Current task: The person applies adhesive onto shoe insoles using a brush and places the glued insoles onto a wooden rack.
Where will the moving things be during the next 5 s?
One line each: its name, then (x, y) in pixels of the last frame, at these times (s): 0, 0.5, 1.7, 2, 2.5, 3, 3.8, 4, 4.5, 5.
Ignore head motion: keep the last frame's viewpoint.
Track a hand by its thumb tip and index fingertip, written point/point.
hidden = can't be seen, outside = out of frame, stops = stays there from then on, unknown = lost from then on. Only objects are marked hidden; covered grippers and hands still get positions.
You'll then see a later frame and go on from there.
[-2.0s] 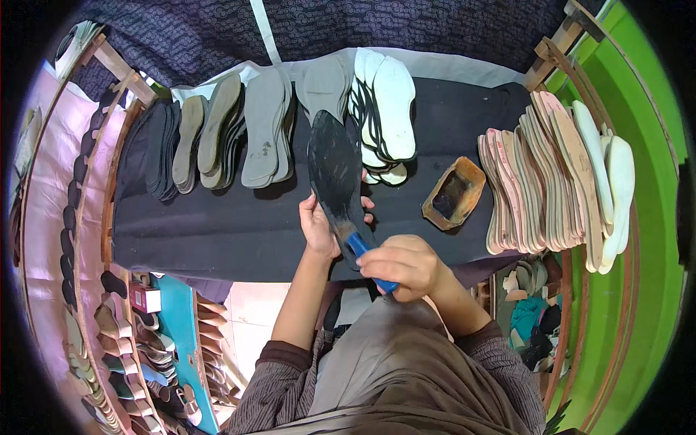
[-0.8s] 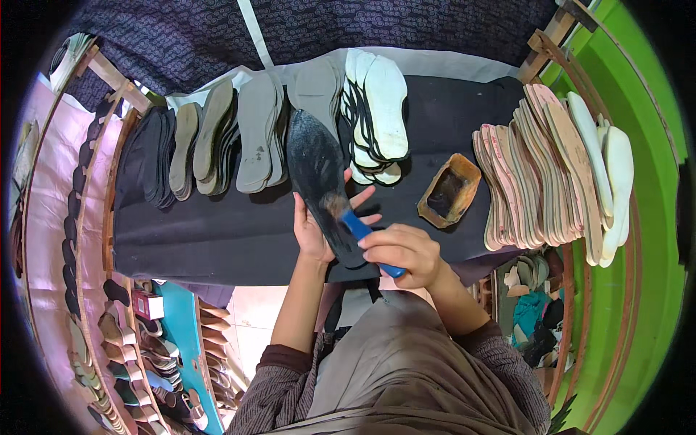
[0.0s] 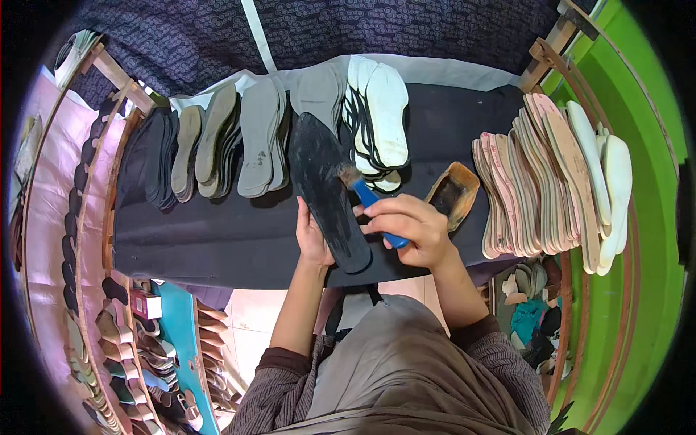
black insole: (328, 192) (332, 190) (320, 192) (317, 194) (312, 195) (311, 196) (327, 198) (325, 196) (322, 198) (320, 198)
blue-handled brush: (373, 206) (370, 219) (353, 223) (359, 245) (361, 266) (371, 279) (372, 278) (373, 261) (364, 270) (377, 272)
left hand: (297, 196)/(335, 170) (301, 197)/(343, 175) (290, 198)/(327, 170) (287, 198)/(325, 168) (285, 199)/(316, 170) (283, 199)/(310, 169) (298, 195)/(335, 171) (297, 194)/(334, 170) (293, 195)/(328, 170) (288, 196)/(324, 169)
right hand: (380, 237)/(377, 226) (381, 232)/(376, 221) (372, 253)/(363, 246) (376, 267)/(367, 260) (389, 291)/(371, 284) (393, 296)/(375, 291) (396, 290)/(377, 289) (401, 280)/(380, 276) (394, 286)/(375, 286) (400, 287)/(379, 283)

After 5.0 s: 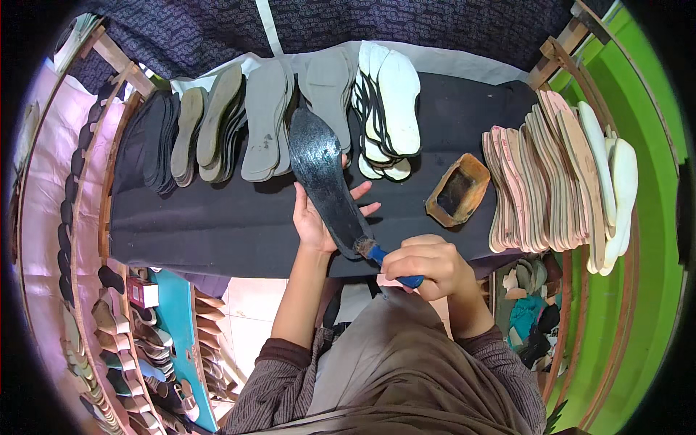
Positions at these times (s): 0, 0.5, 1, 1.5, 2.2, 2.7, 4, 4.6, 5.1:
black insole: (327, 184) (320, 185) (323, 184) (342, 184) (354, 183) (356, 186) (351, 186) (344, 175) (363, 186)
blue-handled brush: (387, 262) (382, 269) (396, 256) (398, 232) (397, 219) (394, 191) (393, 198) (484, 215) (459, 205)
left hand: (294, 181)/(332, 154) (290, 185)/(323, 155) (292, 183)/(325, 153) (307, 181)/(351, 159) (314, 183)/(367, 172) (314, 183)/(366, 172) (321, 185)/(373, 179) (305, 181)/(347, 158) (315, 181)/(355, 163)
right hand: (411, 278)/(391, 273) (404, 280)/(387, 278) (407, 272)/(401, 264) (406, 252)/(406, 240) (406, 243)/(403, 232) (402, 231)/(396, 219) (409, 217)/(405, 206) (492, 243)/(491, 232) (464, 231)/(458, 206)

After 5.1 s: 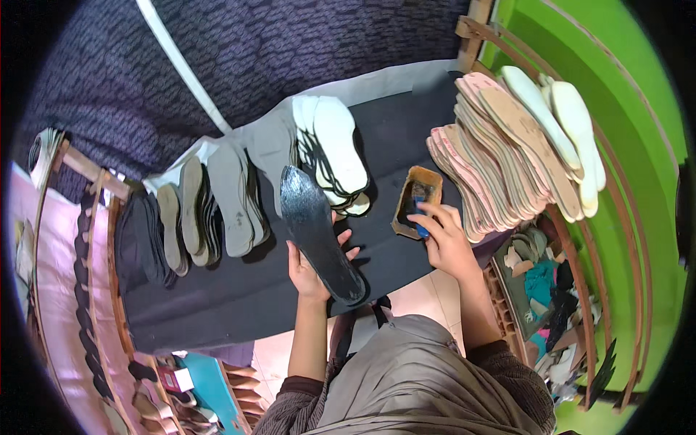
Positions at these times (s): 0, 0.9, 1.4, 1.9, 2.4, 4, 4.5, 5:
black insole: (318, 236) (454, 328) (554, 369) (595, 357) (593, 346) (602, 361) stops
left hand: (288, 240)/(317, 212) (418, 324)/(415, 287) (546, 349)/(548, 329) (589, 341)/(592, 327) (583, 324)/(582, 322) (435, 368)/(433, 358) (235, 394)/(234, 388) (202, 383)/(199, 377)
right hand: (435, 236)/(418, 217) (422, 381)/(464, 361) (518, 395)/(542, 390) (571, 377)/(585, 377) (581, 365)/(592, 369) (503, 358)/(514, 342) (244, 359)/(228, 337) (149, 268)/(143, 237)

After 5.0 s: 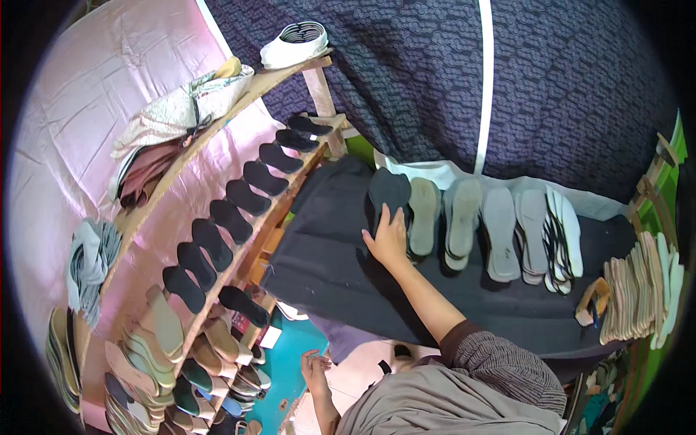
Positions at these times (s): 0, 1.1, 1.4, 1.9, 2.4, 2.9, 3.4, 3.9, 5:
blue-handled brush: (595, 311) (595, 311) (595, 311) (595, 311) (592, 311) (597, 312) (557, 318) (565, 285) (548, 300)
black insole: (388, 199) (391, 198) (398, 221) (444, 308) (515, 312) (516, 294) (528, 292) (526, 294) (522, 291)
left hand: (319, 357)/(319, 351) (297, 338)/(301, 334) (316, 320)/(320, 318) (418, 305)/(441, 291) (496, 304)/(530, 308) (504, 284)/(531, 298) (517, 284)/(538, 296) (510, 284)/(533, 291) (506, 280)/(529, 290)
right hand: (368, 233)/(388, 204) (383, 229)/(406, 207) (397, 251)/(423, 230) (442, 362)/(462, 332) (582, 328)/(600, 310) (600, 317)/(606, 308) (555, 340)/(562, 328) (559, 310)/(566, 297) (551, 319)/(556, 308)

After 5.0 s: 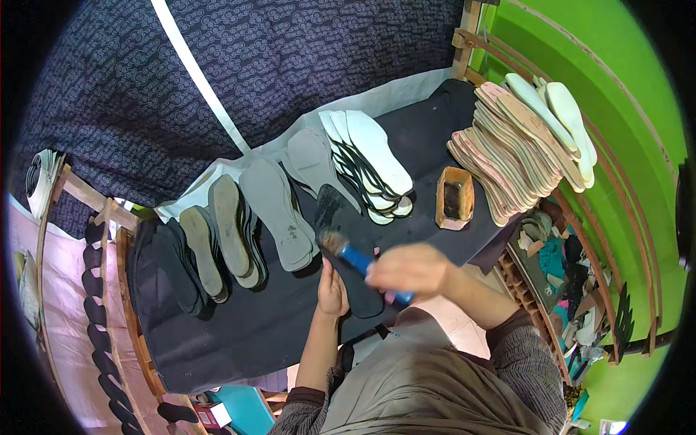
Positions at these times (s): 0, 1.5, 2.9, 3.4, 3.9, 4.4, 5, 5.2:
blue-handled brush: (363, 265) (376, 265) (377, 278) (386, 286) (392, 289) (396, 289) (394, 298) (399, 290)
black insole: (348, 250) (338, 249) (318, 244) (312, 247) (307, 250) stops
left hand: (317, 257)/(356, 245) (309, 256)/(345, 234) (296, 257)/(324, 230) (290, 260)/(314, 231) (284, 261)/(302, 233) stops
right hand: (384, 284)/(375, 276) (390, 295)/(383, 282) (389, 298)/(382, 287) (407, 307)/(392, 294) (407, 313)/(394, 300) (413, 310)/(398, 298) (420, 313)/(400, 300) (417, 318)/(398, 304)

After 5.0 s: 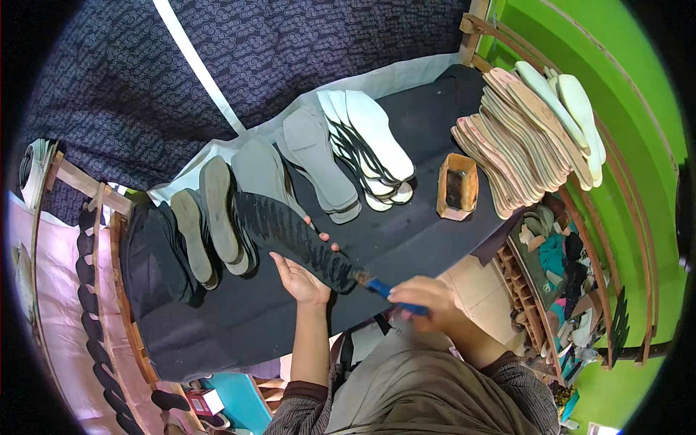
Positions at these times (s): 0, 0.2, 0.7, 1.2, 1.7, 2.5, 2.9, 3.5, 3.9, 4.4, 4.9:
blue-handled brush: (388, 293) (394, 284) (374, 291) (370, 259) (360, 274) (370, 275) (365, 278) (376, 263) (364, 274) (357, 290) (459, 223)
black insole: (296, 239) (295, 236) (311, 237) (336, 235) (331, 237) (340, 238) (340, 239) (338, 238) (326, 238) (315, 241) (313, 242)
left hand: (268, 252)/(288, 221) (269, 253)/(290, 221) (286, 247)/(317, 221) (310, 241)/(349, 225) (305, 242)/(342, 224) (319, 244)/(350, 226) (319, 245)/(350, 226) (318, 246)/(349, 227) (300, 241)/(333, 220) (285, 244)/(324, 219) (278, 249)/(316, 221)
right hand: (415, 308)/(395, 295) (411, 313)/(392, 299) (389, 308)/(378, 297) (390, 278)/(380, 265) (375, 296)/(364, 283) (378, 296)/(371, 277) (383, 299)/(372, 286) (386, 284)/(380, 269) (381, 287)/(371, 277) (377, 310)/(363, 301) (472, 234)/(467, 222)

